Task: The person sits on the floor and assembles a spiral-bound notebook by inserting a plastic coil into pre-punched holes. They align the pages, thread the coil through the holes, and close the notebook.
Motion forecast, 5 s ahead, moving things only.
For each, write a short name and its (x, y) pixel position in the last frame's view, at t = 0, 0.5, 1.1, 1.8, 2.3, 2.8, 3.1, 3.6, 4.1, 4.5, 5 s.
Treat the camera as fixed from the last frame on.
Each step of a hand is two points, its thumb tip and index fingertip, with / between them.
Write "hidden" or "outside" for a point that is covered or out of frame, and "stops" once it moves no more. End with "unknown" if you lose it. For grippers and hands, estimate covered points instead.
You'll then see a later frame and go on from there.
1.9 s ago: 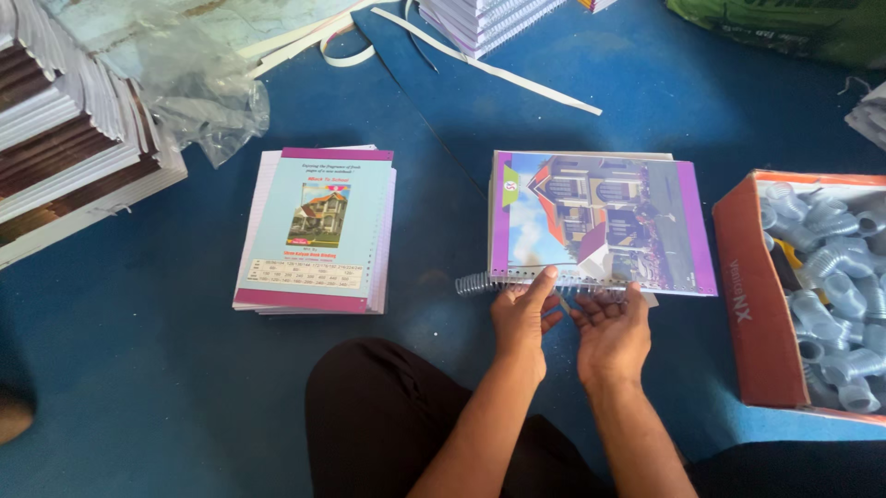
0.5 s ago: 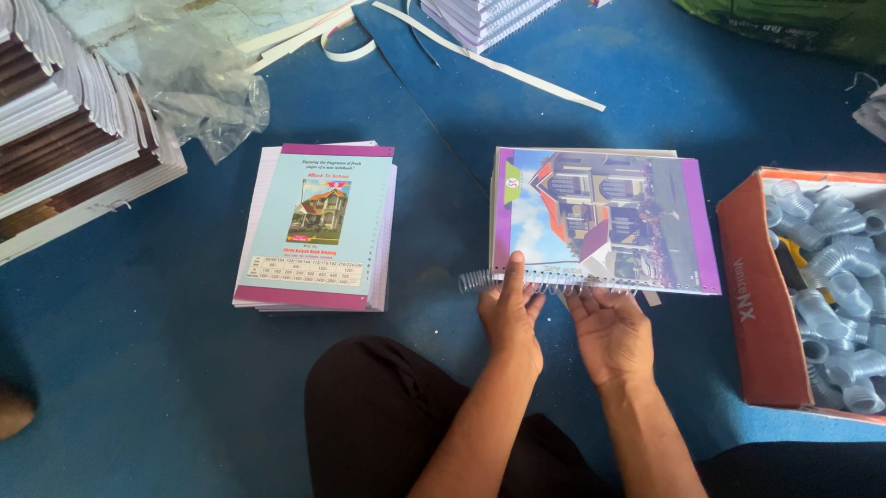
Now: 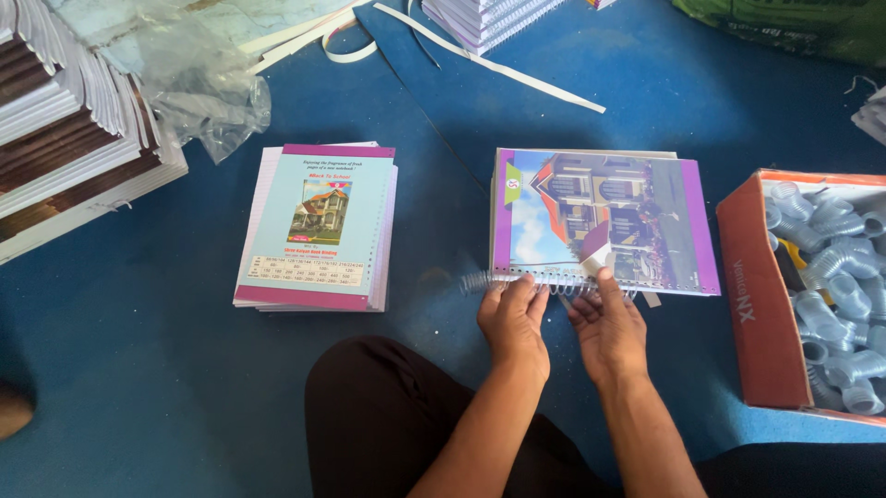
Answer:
left hand: (526, 275)/(522, 268) (509, 262)/(520, 269) (513, 260)/(513, 283) (557, 275)/(551, 276) (535, 262)/(534, 270) (516, 265)/(519, 271) (512, 266)/(516, 269) (510, 268)/(516, 267) (528, 262)/(524, 273) (521, 276)/(521, 268) (529, 268)/(524, 272)
right hand: (605, 271)/(597, 282) (584, 282)/(584, 270) (610, 280)/(601, 279) (621, 282)/(601, 280) (650, 291)/(615, 279) (651, 277)/(619, 291) (657, 276)/(605, 284) (613, 274)/(599, 279) (648, 281)/(617, 280) (647, 280)/(616, 278) (648, 274)/(620, 284)

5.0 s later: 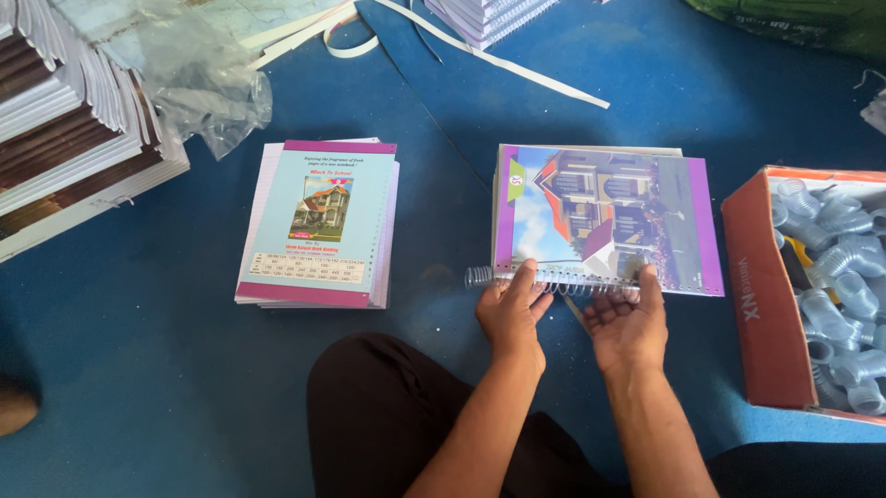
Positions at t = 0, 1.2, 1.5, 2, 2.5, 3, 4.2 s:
left hand: (532, 264)/(528, 268) (531, 265)/(535, 269) (519, 271)/(525, 269) (511, 264)/(523, 265) (522, 255)/(527, 274) (517, 267)/(522, 268) (563, 272)/(556, 272)
right hand: (653, 272)/(624, 282) (607, 273)/(602, 280) (615, 271)/(601, 284) (628, 273)/(616, 283) (669, 282)/(635, 282) (663, 281)/(637, 277) (635, 269)/(598, 271)

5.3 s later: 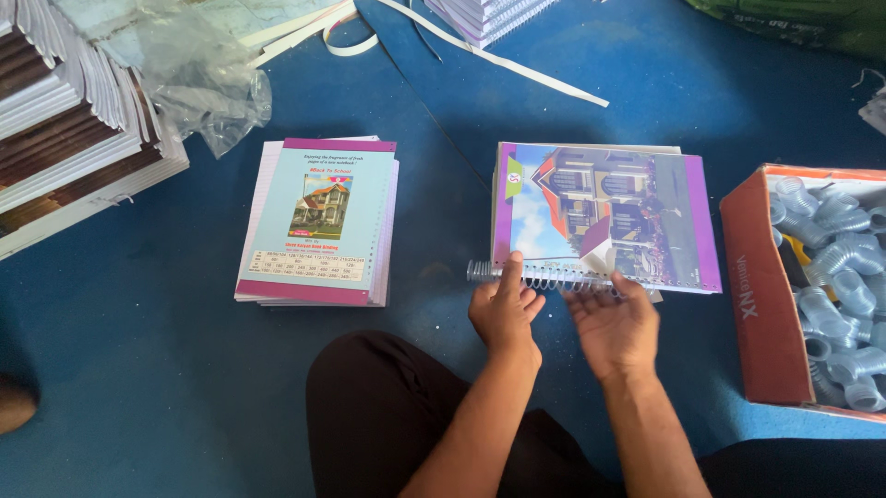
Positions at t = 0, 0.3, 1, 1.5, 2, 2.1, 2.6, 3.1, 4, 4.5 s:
left hand: (516, 257)/(517, 276) (503, 257)/(508, 263) (555, 262)/(546, 272) (565, 268)/(558, 265) (553, 267)/(548, 266) (544, 262)/(541, 265) (511, 268)/(513, 263) (503, 260)/(511, 266) (555, 276)/(550, 264) (556, 266)/(550, 274)
right hand: (617, 276)/(602, 269) (612, 279)/(607, 273) (630, 271)/(611, 273) (623, 269)/(612, 282) (666, 283)/(640, 276) (666, 281)/(639, 276) (669, 268)/(620, 283) (603, 281)/(601, 274) (585, 270)/(580, 277) (623, 274)/(606, 274)

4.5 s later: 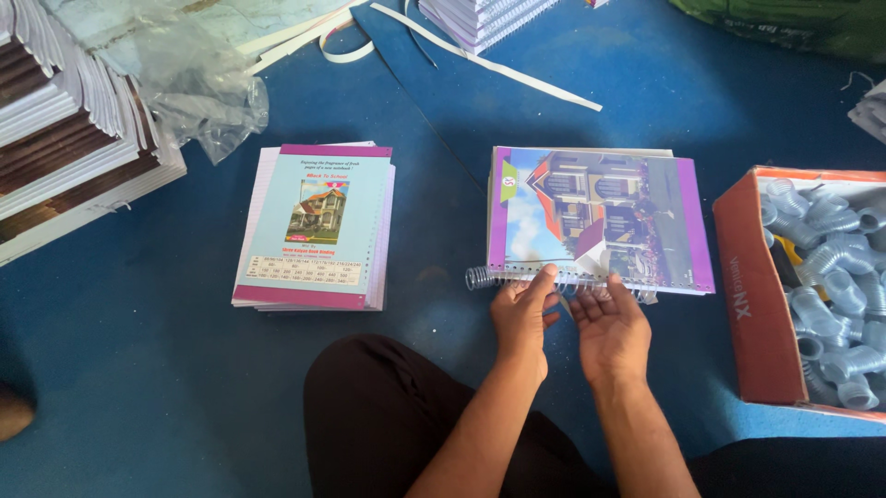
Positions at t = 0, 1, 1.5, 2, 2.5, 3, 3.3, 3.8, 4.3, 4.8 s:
left hand: (552, 268)/(546, 276) (532, 270)/(529, 266) (535, 258)/(530, 275) (522, 274)/(520, 266) (519, 256)/(524, 272) (534, 268)/(525, 268) (508, 263)/(516, 266) (504, 257)/(507, 276) (507, 262)/(508, 266) (511, 272)/(514, 269)
right hand: (619, 275)/(602, 275) (664, 268)/(622, 282) (620, 283)/(607, 263) (608, 263)/(589, 275) (574, 278)/(572, 274) (604, 275)/(588, 270) (637, 284)/(623, 278) (654, 290)/(633, 285) (673, 286)/(641, 283) (673, 281)/(646, 289)

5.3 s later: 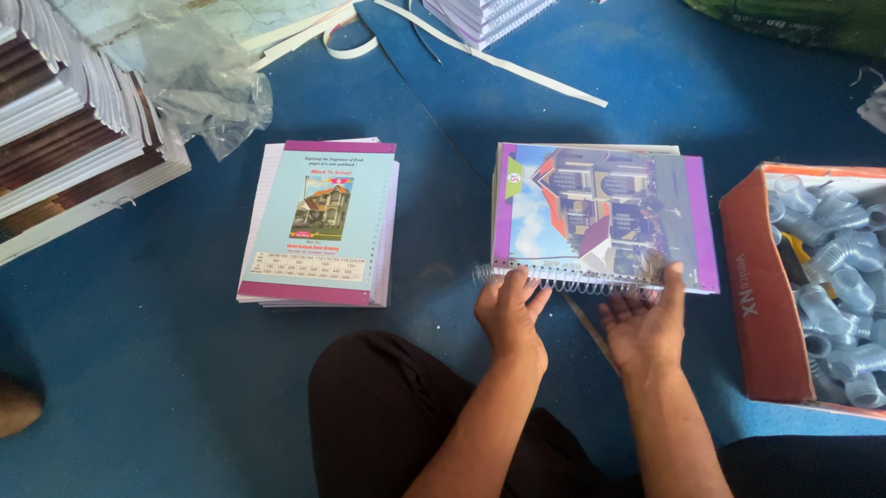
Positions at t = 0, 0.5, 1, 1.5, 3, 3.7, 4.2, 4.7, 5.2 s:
left hand: (523, 268)/(525, 266) (512, 251)/(520, 267) (565, 274)/(553, 280) (509, 259)/(513, 263) (564, 278)/(545, 263) (512, 264)/(511, 265) (561, 278)/(543, 269) (561, 266)/(555, 275) (533, 260)/(529, 266)
right hand: (676, 269)/(638, 282) (628, 276)/(613, 270) (601, 280)/(597, 264) (600, 270)/(600, 276) (631, 271)/(617, 274) (623, 270)/(609, 280) (630, 274)/(625, 282) (680, 285)/(654, 277) (681, 284)/(656, 279)

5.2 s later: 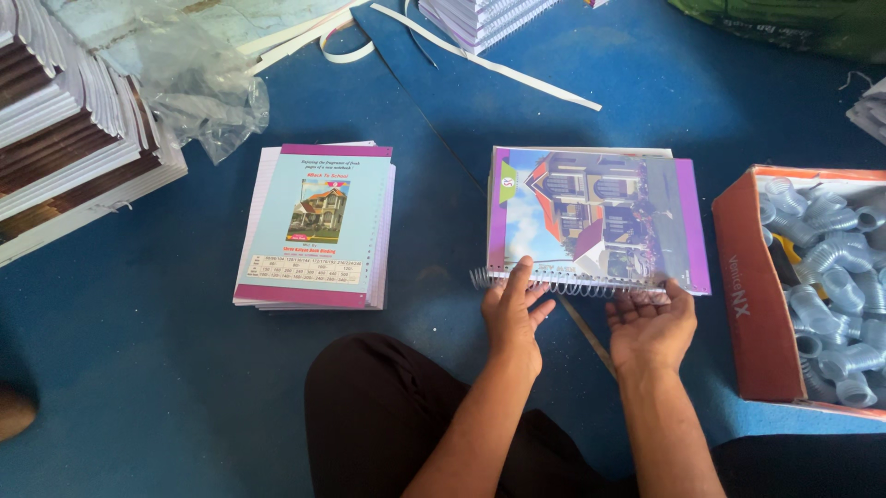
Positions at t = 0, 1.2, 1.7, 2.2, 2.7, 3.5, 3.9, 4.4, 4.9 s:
left hand: (528, 260)/(524, 266) (495, 266)/(501, 264) (498, 253)/(505, 272) (538, 265)/(530, 267) (525, 273)/(524, 262) (559, 282)/(545, 262) (517, 261)/(523, 269) (516, 270)/(515, 267) (520, 259)/(517, 270)
right hand: (676, 283)/(651, 278) (612, 267)/(607, 273) (593, 280)/(593, 265) (605, 275)/(594, 274) (612, 265)/(600, 279) (611, 269)/(601, 292) (645, 285)/(626, 277) (650, 269)/(627, 289) (680, 283)/(654, 277)

